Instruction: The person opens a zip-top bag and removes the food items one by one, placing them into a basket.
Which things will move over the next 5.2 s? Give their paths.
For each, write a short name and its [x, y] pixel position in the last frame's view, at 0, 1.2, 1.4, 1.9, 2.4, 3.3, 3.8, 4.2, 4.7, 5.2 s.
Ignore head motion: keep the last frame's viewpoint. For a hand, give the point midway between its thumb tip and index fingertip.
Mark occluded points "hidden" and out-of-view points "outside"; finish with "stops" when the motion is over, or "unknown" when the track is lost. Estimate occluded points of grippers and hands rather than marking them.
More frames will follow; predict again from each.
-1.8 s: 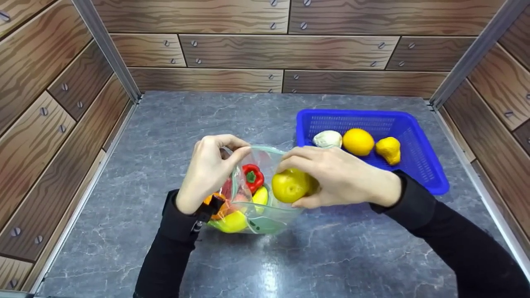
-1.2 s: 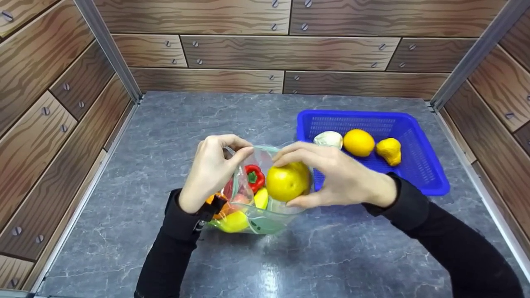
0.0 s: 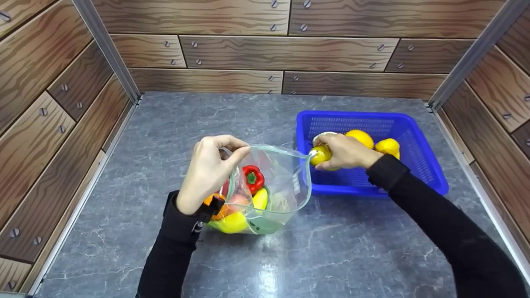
clear zip-top bag: [261, 190] [261, 190] [262, 189] [260, 190] [255, 190] [252, 197] [253, 195] [253, 193] [252, 192] [258, 189]
yellow banana: [247, 214] [247, 214] [247, 214] [247, 214] [247, 214] [233, 222] [229, 211] [249, 200] [274, 191] [329, 174]
right hand: [322, 162] [323, 155] [323, 149] [297, 170] [264, 204] [255, 216] [249, 208] [253, 202] [280, 196] [333, 179]

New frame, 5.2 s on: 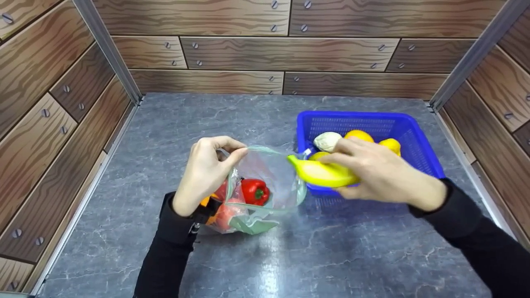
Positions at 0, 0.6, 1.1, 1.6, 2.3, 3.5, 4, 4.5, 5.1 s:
yellow banana: [330, 174] [364, 157] [368, 164] [370, 170] [379, 175] stops
left hand: [256, 155] [255, 155] [255, 155] [256, 155] [256, 154] [266, 154] [270, 158] [270, 158] [264, 153]
right hand: [334, 179] [367, 164] [373, 170] [371, 174] [364, 159] [264, 197] unknown

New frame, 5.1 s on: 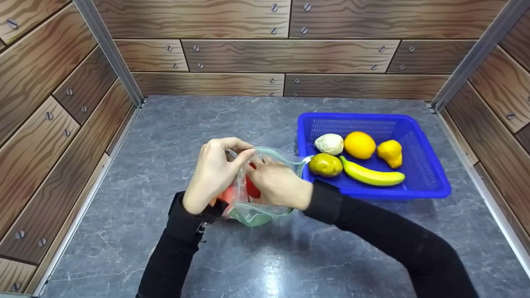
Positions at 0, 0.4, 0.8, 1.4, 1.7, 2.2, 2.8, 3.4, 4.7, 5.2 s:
red bell pepper: [253, 185] [273, 183] [319, 175] [355, 160] [355, 170] [350, 177] stops
right hand: [256, 186] [275, 189] [317, 182] [355, 169] [354, 176] [352, 181] [352, 162] [286, 177] [228, 208] [241, 201]

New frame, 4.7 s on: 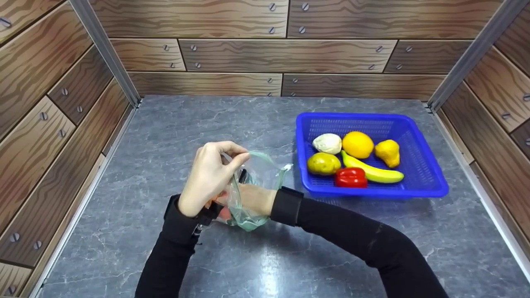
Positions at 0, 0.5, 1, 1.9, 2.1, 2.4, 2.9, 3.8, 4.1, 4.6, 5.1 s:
pink-red apple: [225, 208] [235, 197] [259, 184] [358, 161] [377, 161] [383, 171] [379, 176] [390, 180] stops
right hand: [227, 208] [239, 201] [262, 195] [351, 167] [371, 167] [379, 176] [377, 179] [311, 176] [276, 187] [261, 195] [237, 211]

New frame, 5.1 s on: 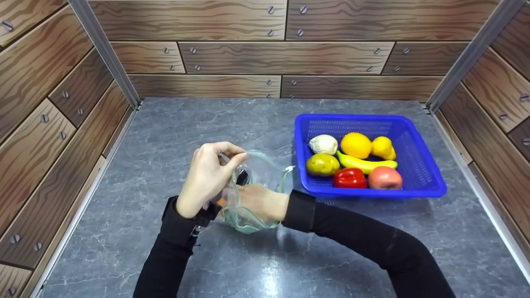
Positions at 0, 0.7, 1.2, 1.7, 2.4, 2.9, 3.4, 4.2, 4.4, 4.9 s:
small orange tangerine: [224, 203] [238, 198] [250, 194] [290, 169] [329, 162] [322, 170] [319, 176] stops
right hand: [236, 212] [234, 210] [255, 204] [293, 186] [326, 171] [321, 176] [324, 182] [287, 181] [263, 191] [254, 190]

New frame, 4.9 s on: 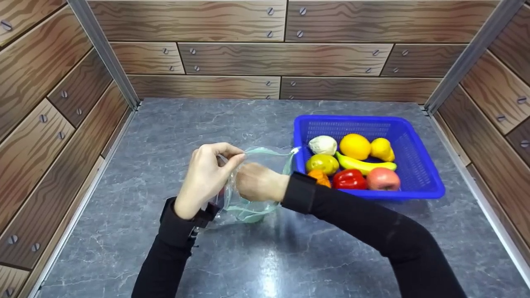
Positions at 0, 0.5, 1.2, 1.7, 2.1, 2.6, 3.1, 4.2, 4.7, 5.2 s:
dark red round fruit: [221, 192] [220, 192] [218, 191] [243, 186] [267, 184] [322, 170] [368, 150] [376, 155] stops
right hand: [253, 191] [235, 192] [232, 190] [249, 192] [271, 193] [323, 177] [366, 158] [377, 155] [333, 150] [261, 190]

